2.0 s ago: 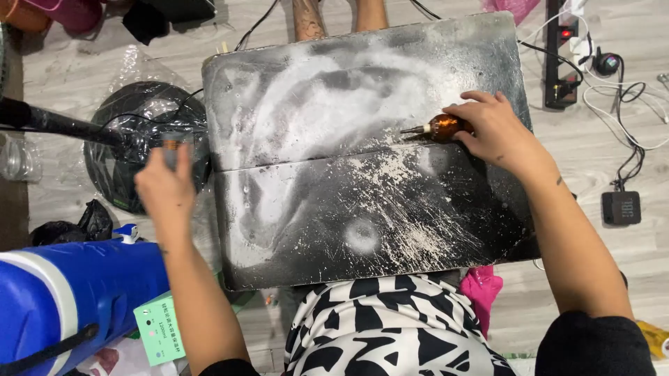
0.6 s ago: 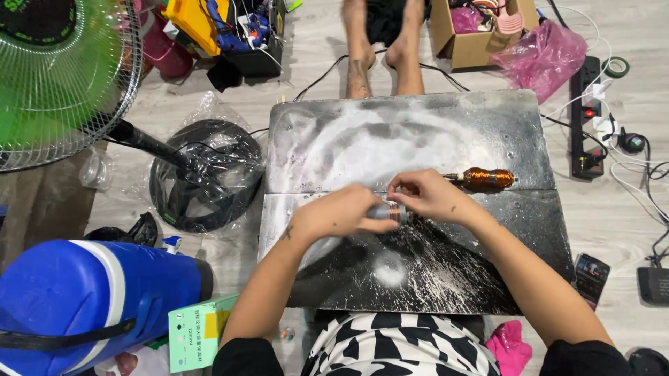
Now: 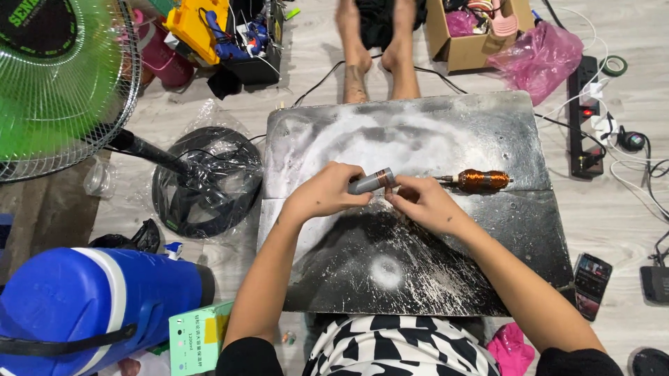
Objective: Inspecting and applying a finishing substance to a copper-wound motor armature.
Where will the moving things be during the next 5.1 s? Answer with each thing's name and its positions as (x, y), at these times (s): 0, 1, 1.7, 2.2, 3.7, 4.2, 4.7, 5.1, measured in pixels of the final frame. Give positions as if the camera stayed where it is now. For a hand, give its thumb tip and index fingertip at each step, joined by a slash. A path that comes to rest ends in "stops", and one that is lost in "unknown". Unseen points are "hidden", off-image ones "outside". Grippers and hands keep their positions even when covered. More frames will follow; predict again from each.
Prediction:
grey plastic tube with copper windings: (371, 182) (367, 212) (371, 204) (376, 183) (377, 223) (367, 173) (378, 222) (370, 190)
left hand: (374, 199)/(360, 192) (365, 222)/(368, 218) (371, 214)/(375, 208) (370, 205)/(369, 206) (375, 229)/(370, 234) (365, 178)/(367, 187) (378, 230)/(374, 235) (375, 197)/(371, 202)

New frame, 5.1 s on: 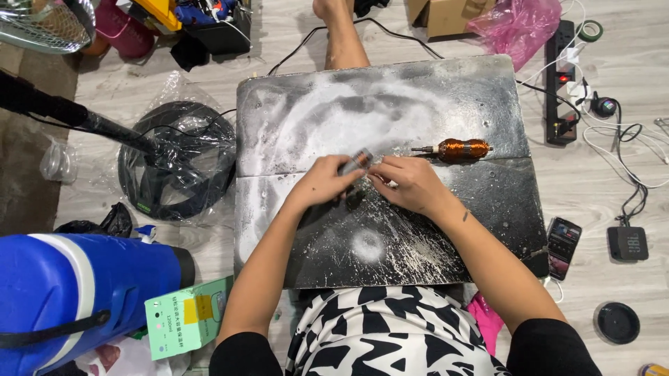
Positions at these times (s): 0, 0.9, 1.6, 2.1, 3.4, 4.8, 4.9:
grey plastic tube with copper windings: (353, 166) (363, 201) (347, 157) (363, 194) (344, 153) (350, 157) (351, 157)
left hand: (358, 173)/(355, 179) (365, 213)/(358, 217) (355, 162)/(349, 177) (362, 206)/(364, 209) (360, 167)/(355, 164) (369, 166)/(364, 165) (367, 166)/(365, 165)

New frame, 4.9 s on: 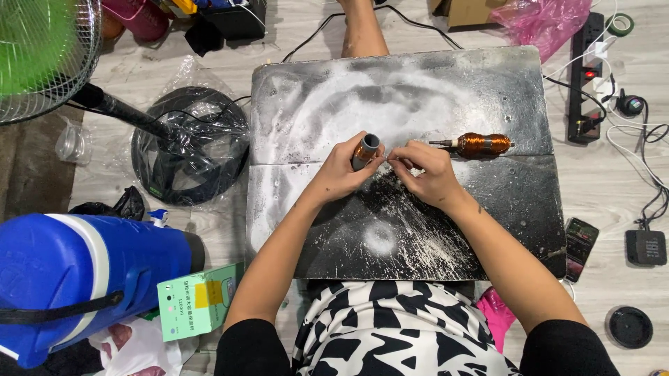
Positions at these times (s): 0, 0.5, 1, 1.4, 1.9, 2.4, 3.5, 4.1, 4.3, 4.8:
right hand: (392, 157)/(388, 158) (395, 157)/(394, 159) (407, 152)/(408, 153) (390, 156)/(390, 156) (396, 152)/(397, 151) (395, 154)/(391, 148) (391, 162)/(389, 145) (400, 161)/(393, 151) (396, 155)/(391, 151) (399, 157)/(397, 155)

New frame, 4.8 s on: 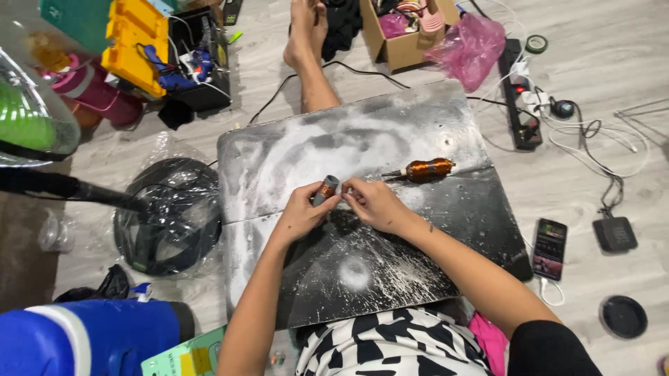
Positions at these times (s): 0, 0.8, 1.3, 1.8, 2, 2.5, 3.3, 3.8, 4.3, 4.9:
grey plastic tube with copper windings: (324, 191) (323, 190) (324, 186) (320, 184) (314, 183) (325, 185) (317, 177) (322, 179) (329, 218) (315, 187)
left hand: (339, 200)/(332, 202) (329, 195)/(330, 192) (327, 190)/(333, 193) (325, 188)/(330, 191) (319, 188)/(323, 190) (331, 187)/(333, 197) (321, 179)/(326, 189) (329, 180)/(328, 186) (328, 228)/(331, 227) (322, 194)/(316, 204)
right hand: (348, 195)/(345, 194) (347, 196)/(344, 196) (345, 202)/(340, 202) (346, 209)/(338, 207) (346, 209)/(341, 206) (340, 200)/(342, 196) (346, 204)/(341, 198) (341, 191)/(340, 188) (337, 198)/(336, 197) (340, 209)/(339, 205)

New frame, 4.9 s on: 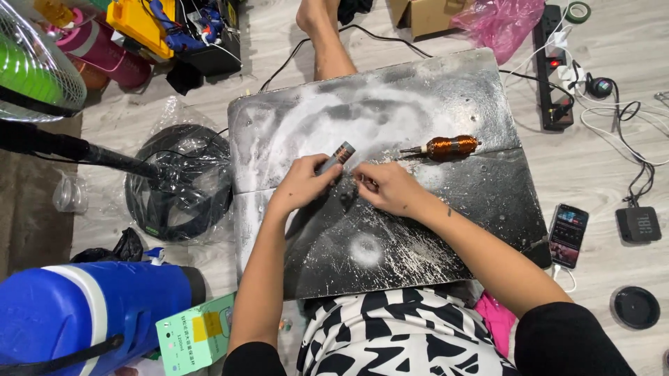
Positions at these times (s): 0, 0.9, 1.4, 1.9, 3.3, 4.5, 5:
grey plastic tube with copper windings: (334, 160) (346, 164) (349, 188) (346, 162) (373, 164) (372, 166) (361, 159)
left hand: (341, 168)/(334, 178) (349, 168)/(341, 186) (352, 192)/(345, 206) (346, 168)/(350, 171) (382, 172)/(368, 184) (380, 171)/(375, 185) (371, 163)/(366, 173)
right hand: (359, 185)/(358, 181) (363, 179)/(362, 176) (364, 180)/(356, 177) (364, 174)/(363, 173) (430, 180)/(425, 174) (559, 222)/(604, 209) (565, 220)/(612, 209)

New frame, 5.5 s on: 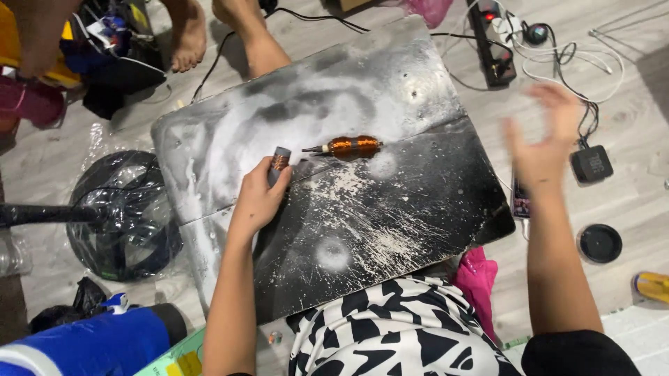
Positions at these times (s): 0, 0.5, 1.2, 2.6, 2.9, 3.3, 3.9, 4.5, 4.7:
grey plastic tube with copper windings: (277, 166) (271, 169) (134, 188) (196, 154) (212, 179) (249, 181) (221, 137) (210, 121) (215, 126)
copper-wound motor armature: (353, 146) (343, 148) (347, 141) (325, 150) (325, 150) (325, 150) hidden hidden hidden
left hand: (289, 170)/(284, 172) (278, 172)/(275, 174) (156, 191)/(151, 198) (204, 170)/(202, 161) (214, 197)/(214, 189) (251, 195)/(252, 194) (223, 148)/(225, 141) (212, 129)/(216, 116) (224, 132)/(228, 133)
right hand: (506, 121)/(524, 93) (352, 159)/(338, 127) (331, 158)/(321, 113) (237, 167)/(231, 172) (235, 166)/(230, 168) (251, 165)/(257, 166) (254, 151)/(252, 153) (259, 145)/(251, 151) (258, 145)/(256, 151)

